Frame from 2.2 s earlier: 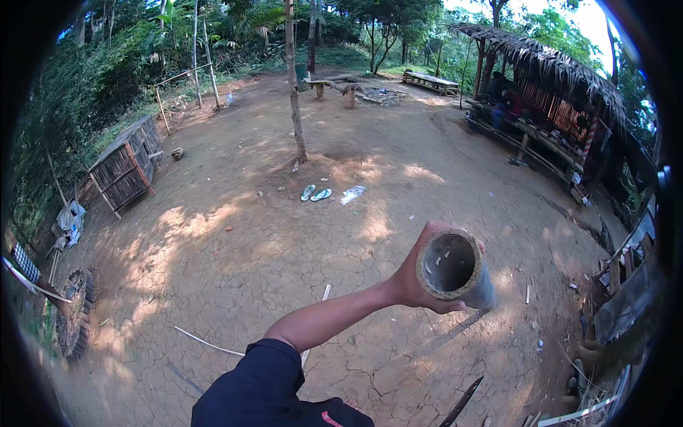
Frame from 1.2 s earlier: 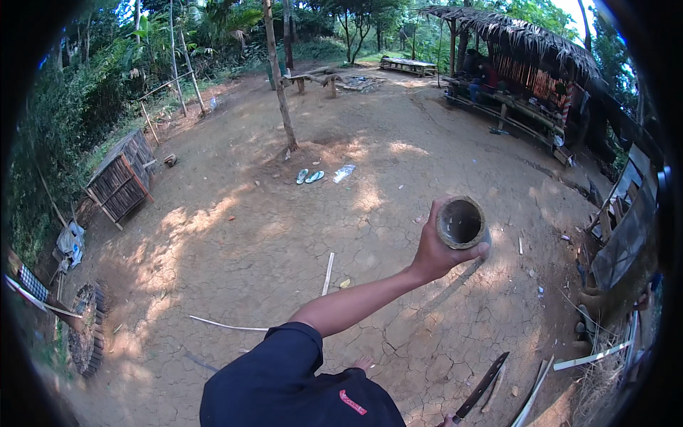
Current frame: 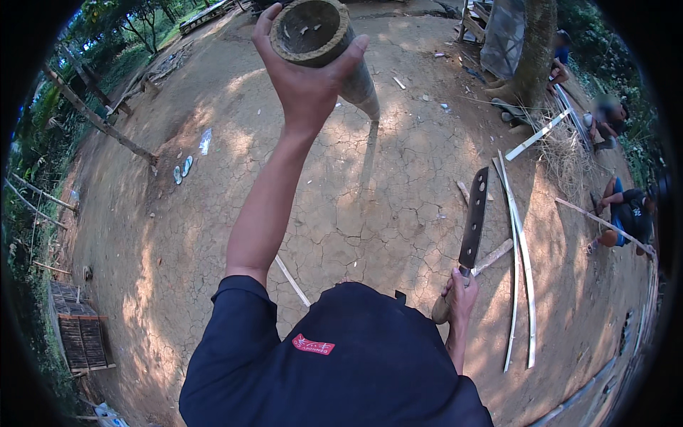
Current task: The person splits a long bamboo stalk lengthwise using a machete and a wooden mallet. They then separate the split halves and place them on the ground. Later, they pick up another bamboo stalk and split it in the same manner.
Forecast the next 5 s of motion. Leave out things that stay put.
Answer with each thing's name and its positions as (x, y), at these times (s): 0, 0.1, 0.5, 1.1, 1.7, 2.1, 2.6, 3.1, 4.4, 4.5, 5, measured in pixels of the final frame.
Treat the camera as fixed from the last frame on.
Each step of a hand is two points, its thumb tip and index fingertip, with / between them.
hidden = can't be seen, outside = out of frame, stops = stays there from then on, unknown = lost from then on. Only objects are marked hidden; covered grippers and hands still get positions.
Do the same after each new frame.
long hollow bamboo stalk: (347, 73) (355, 63) (384, 60) (415, 115) (443, 158) (452, 196) (424, 211) (433, 232) (469, 220) (490, 271) (489, 277)
machete with perforated blade: (472, 233) (467, 230) (504, 198) (474, 150) (482, 179) (483, 212) (465, 254) (457, 282) (505, 259) (515, 286) (519, 317)
left hand: (363, 41)/(298, 4) (393, 66)/(337, 16) (418, 97)/(384, 32) (439, 155)/(422, 78) (463, 197)/(463, 124) (470, 235)/(479, 169) (451, 276)/(466, 230) (449, 296)/(466, 262) (490, 265)/(504, 224) (487, 275)/(501, 237) unknown
right hand: (457, 267)/(454, 276) (451, 267)/(450, 276) (456, 258)/(461, 260) (434, 239)/(444, 241) (449, 259)/(459, 264) (455, 285)/(464, 293) (435, 322)/(442, 330) (434, 338)/(439, 345) (482, 308)/(483, 309) (479, 316)/(478, 321) (484, 329)/(484, 337)

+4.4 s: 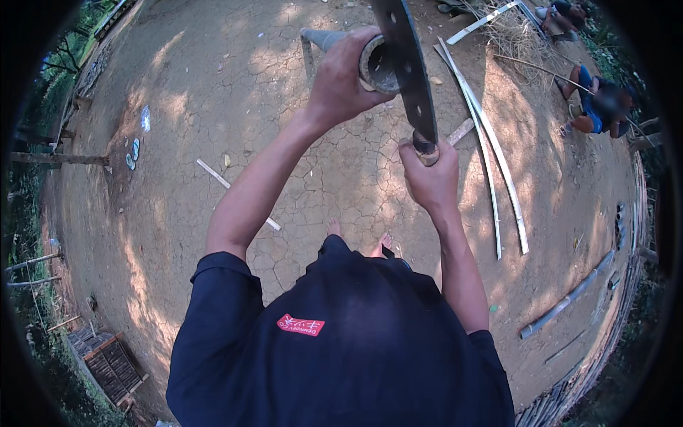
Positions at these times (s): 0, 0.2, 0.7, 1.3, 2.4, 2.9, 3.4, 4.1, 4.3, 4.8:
long hollow bamboo stalk: (339, 45) (393, 94) (394, 101) (394, 109) (388, 41) (400, 19) (409, 20) (426, 6) outside (268, 1)
machete with perforated blade: (412, 80) (442, 112) (461, 146) (452, 135) (427, 56) (441, 49) (439, 38) (428, 5) outside (57, 77)
right hand: (404, 143)/(411, 148) (411, 159)/(414, 167) (424, 176)/(428, 185) (419, 177)/(417, 187) (423, 122)/(425, 126) (423, 102)/(424, 106) (433, 98)/(433, 105) (400, 44)/(404, 66) outside (406, 144)/(404, 148)

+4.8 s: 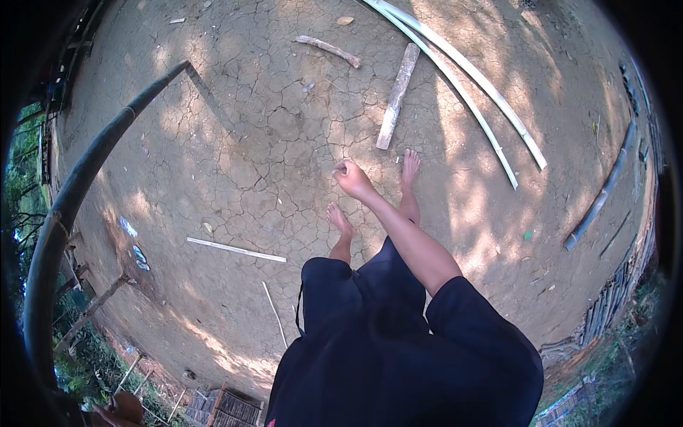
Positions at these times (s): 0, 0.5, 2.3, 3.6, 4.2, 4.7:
right hand: (329, 168)/(333, 166) (390, 110)/(410, 112) unknown

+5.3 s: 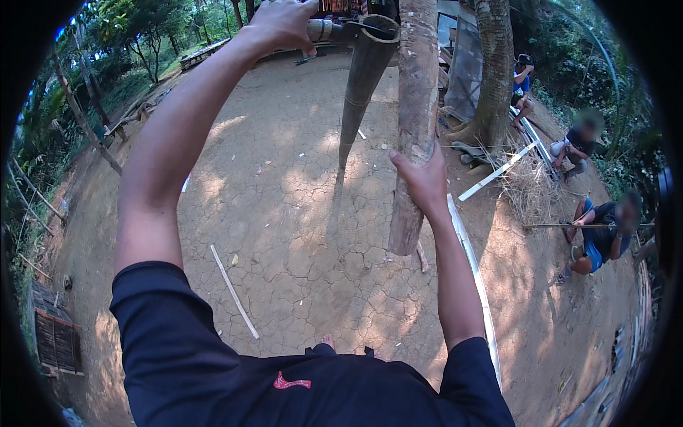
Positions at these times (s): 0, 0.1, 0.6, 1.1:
long hollow bamboo stalk: (361, 85) (354, 87) (343, 85) (354, 91)
machete with perforated blade: (352, 29) (337, 40) (331, 29) (353, 41)
wooden log mallet: (416, 123) (410, 121) (496, 107) (492, 129)
left hand: (307, 31)/(301, 23) (280, 51)/(275, 39) (281, 43)/(269, 36) (302, 47)/(287, 41)
right hand: (395, 153)/(418, 139) (390, 153)/(416, 141) (454, 85)/(479, 67) (447, 131)/(470, 112)

